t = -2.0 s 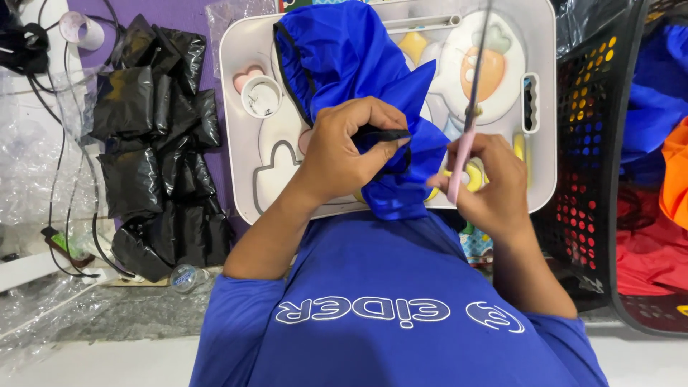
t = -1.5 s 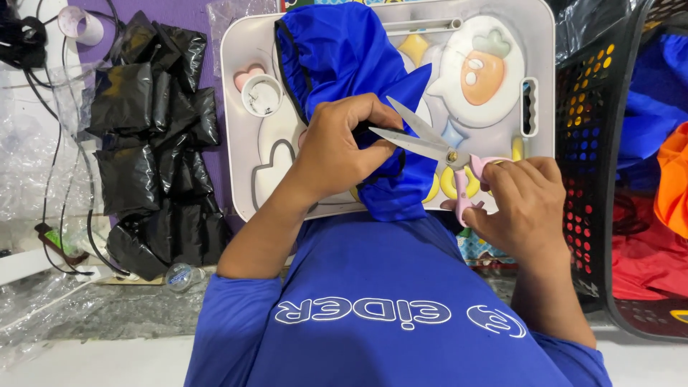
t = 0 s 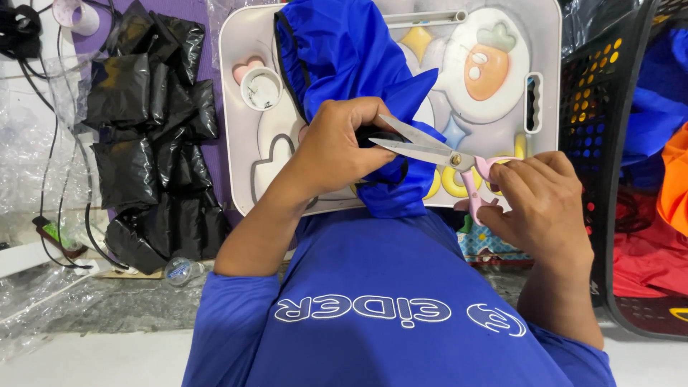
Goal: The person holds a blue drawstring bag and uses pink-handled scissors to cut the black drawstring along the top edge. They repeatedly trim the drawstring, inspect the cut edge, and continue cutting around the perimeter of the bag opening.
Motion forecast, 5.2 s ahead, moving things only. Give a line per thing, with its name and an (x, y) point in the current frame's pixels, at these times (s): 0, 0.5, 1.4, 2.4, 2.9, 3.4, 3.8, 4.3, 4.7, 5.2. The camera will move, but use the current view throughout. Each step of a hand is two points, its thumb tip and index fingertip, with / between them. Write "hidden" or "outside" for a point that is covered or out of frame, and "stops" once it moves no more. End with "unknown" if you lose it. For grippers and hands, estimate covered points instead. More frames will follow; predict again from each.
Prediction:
pink-handled scissors: (455, 160) (454, 157) (458, 154) (452, 158) (453, 157) (511, 115) (489, 114) (488, 115) (492, 113) (485, 116)
left hand: (394, 152)/(402, 139) (389, 148)/(395, 139) (397, 146)/(395, 137) (385, 147)/(398, 129) (386, 145)/(394, 134) (388, 138)/(397, 130) (389, 118)/(392, 107) (378, 113)/(363, 108) (373, 125)/(358, 116) (361, 106)/(367, 100)
right hand: (475, 185)/(503, 188) (482, 181)/(500, 187) (459, 179)/(499, 187) (450, 190)/(496, 182) (455, 187)/(495, 181) (493, 166)/(523, 167) (490, 156)/(510, 159) (487, 164)/(505, 160) (489, 162)/(507, 162) (481, 164)/(503, 160)

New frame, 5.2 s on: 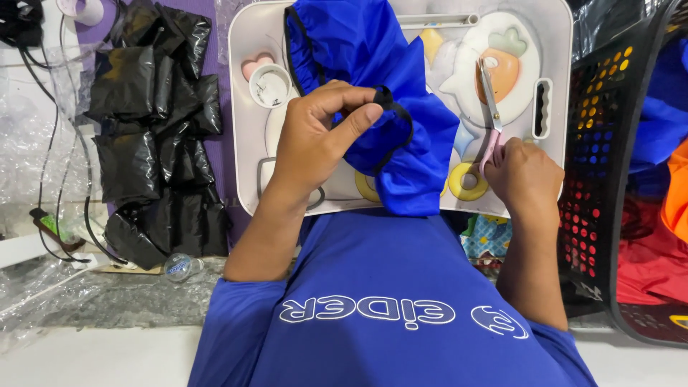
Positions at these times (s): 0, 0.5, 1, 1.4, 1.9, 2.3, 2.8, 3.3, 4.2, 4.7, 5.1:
blue fabric bag with black trim: (382, 95) (379, 96) (392, 92) (392, 71) (406, 77) (388, 77) (375, 85) (381, 97) (374, 89) stops
left hand: (379, 107)/(385, 102) (377, 105)/(378, 84) (411, 118)/(416, 119) (414, 149)/(436, 123) (427, 105)/(434, 105) (379, 105)/(384, 118) (420, 155)/(420, 114) (415, 153)/(407, 174) (412, 143)/(403, 162) (411, 144)/(399, 156) (407, 149)/(396, 164)
right hand: (488, 168)/(510, 164) (481, 175)/(508, 166) (459, 129)/(485, 107) (509, 92)/(503, 97) (492, 117)/(489, 121) (490, 102)/(496, 123) (470, 119)/(476, 141) (462, 132)/(470, 151) (427, 150)/(432, 160) (431, 152)/(446, 163) (431, 155)/(441, 165)

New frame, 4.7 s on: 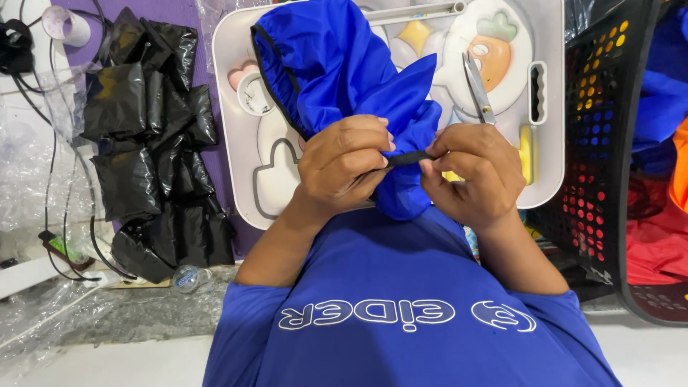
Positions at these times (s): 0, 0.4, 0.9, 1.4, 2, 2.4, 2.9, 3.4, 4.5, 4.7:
blue fabric bag with black trim: (355, 95) (353, 97) (355, 99) (362, 103) (360, 111) (359, 116) (343, 112) (330, 105) (370, 97) (373, 95)
left hand: (398, 147)/(387, 161) (395, 153)/(384, 169) (395, 139)/(404, 135) (388, 123)/(377, 130) (363, 124)/(370, 148) (334, 126)/(342, 147) (301, 102)/(317, 107) (333, 118)/(332, 137) (379, 150)/(404, 146) (355, 126)/(372, 118)
right hand: (421, 152)/(437, 163) (421, 155)/(432, 164) (439, 140)/(434, 139) (462, 112)/(452, 119) (455, 112)/(437, 112) (461, 109)/(454, 117) (448, 97)/(444, 116) (405, 163)/(393, 174) (451, 118)/(453, 121) (463, 114)/(468, 115)

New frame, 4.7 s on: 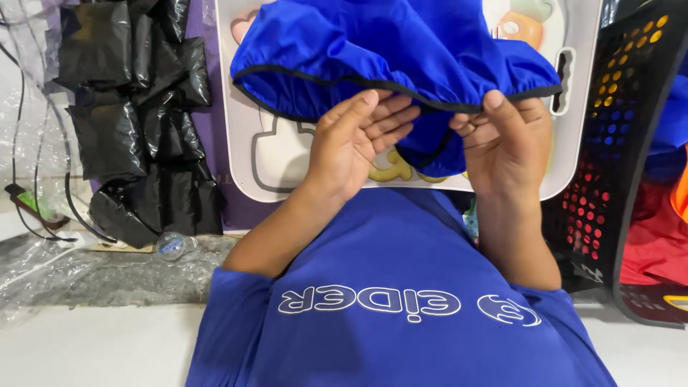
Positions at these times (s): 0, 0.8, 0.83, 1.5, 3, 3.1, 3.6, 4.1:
blue fabric bag with black trim: (396, 62) (399, 66) (396, 66) (392, 73) (399, 79) (397, 75) (395, 86) (407, 87)
left hand: (374, 96)/(393, 88) (333, 101)/(350, 125) (336, 102)/(355, 123) (389, 158)/(388, 152) (370, 140)/(378, 137) (382, 147)/(394, 144) (332, 133)/(336, 144) (310, 110)/(321, 122)
right hand: (490, 94)/(495, 95) (501, 86)/(499, 88) (493, 88)/(493, 96) (428, 123)/(428, 125) (416, 125)/(433, 93) (405, 149)/(401, 121) (514, 125)/(495, 126) (530, 133)/(519, 138)

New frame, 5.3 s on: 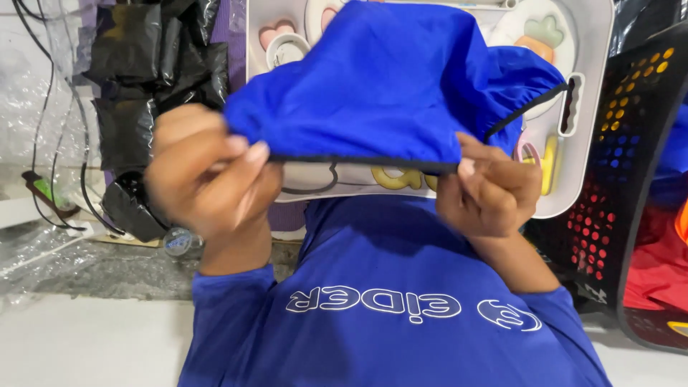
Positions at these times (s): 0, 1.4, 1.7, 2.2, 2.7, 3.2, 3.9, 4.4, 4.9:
blue fabric bag with black trim: (396, 91) (420, 96) (404, 96) (407, 109) (401, 115) (404, 112) (414, 111) (413, 101) (403, 97)
left hand: (272, 143)/(265, 151) (345, 136)/(344, 153) (284, 103)/(302, 112) (373, 115)/(367, 108) (382, 125)/(377, 134) (398, 117)/(405, 121) (372, 109)/(369, 116) (339, 96)/(339, 110) (295, 85)/(306, 96)
right hand: (467, 163)/(469, 179) (486, 133)/(477, 141) (483, 138)/(478, 134) (503, 126)/(508, 125) (486, 127)/(478, 134) (466, 127)/(477, 121) (509, 128)/(505, 134) (517, 125)/(510, 133) (532, 135)/(521, 144)

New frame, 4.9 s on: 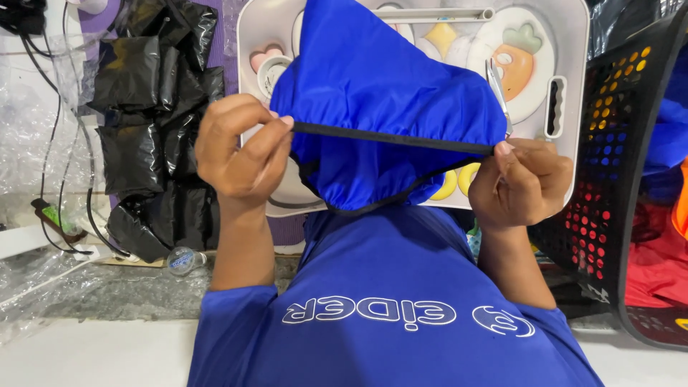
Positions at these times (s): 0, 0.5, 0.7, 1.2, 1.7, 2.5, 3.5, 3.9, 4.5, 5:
blue fabric bag with black trim: (382, 113) (371, 109) (370, 114) (363, 116) (367, 118) (366, 135) (375, 131) (382, 122) (399, 108) (398, 111)
left hand: (277, 107)/(287, 118) (267, 99)/(275, 115) (256, 106)/(264, 122) (223, 120)/(238, 131) (292, 115)/(297, 105) (257, 105)/(246, 136) (334, 117)/(341, 118) (356, 138)/(368, 139) (290, 132)/(311, 145) (367, 162)/(360, 137)
right hand: (512, 141)/(501, 150) (523, 136)/(511, 143) (525, 134)/(513, 143) (536, 140)/(520, 147) (489, 128)/(489, 129) (503, 122)/(501, 140) (428, 149)/(479, 106) (450, 132)/(446, 135) (529, 123)/(519, 123) (506, 131)/(500, 126)

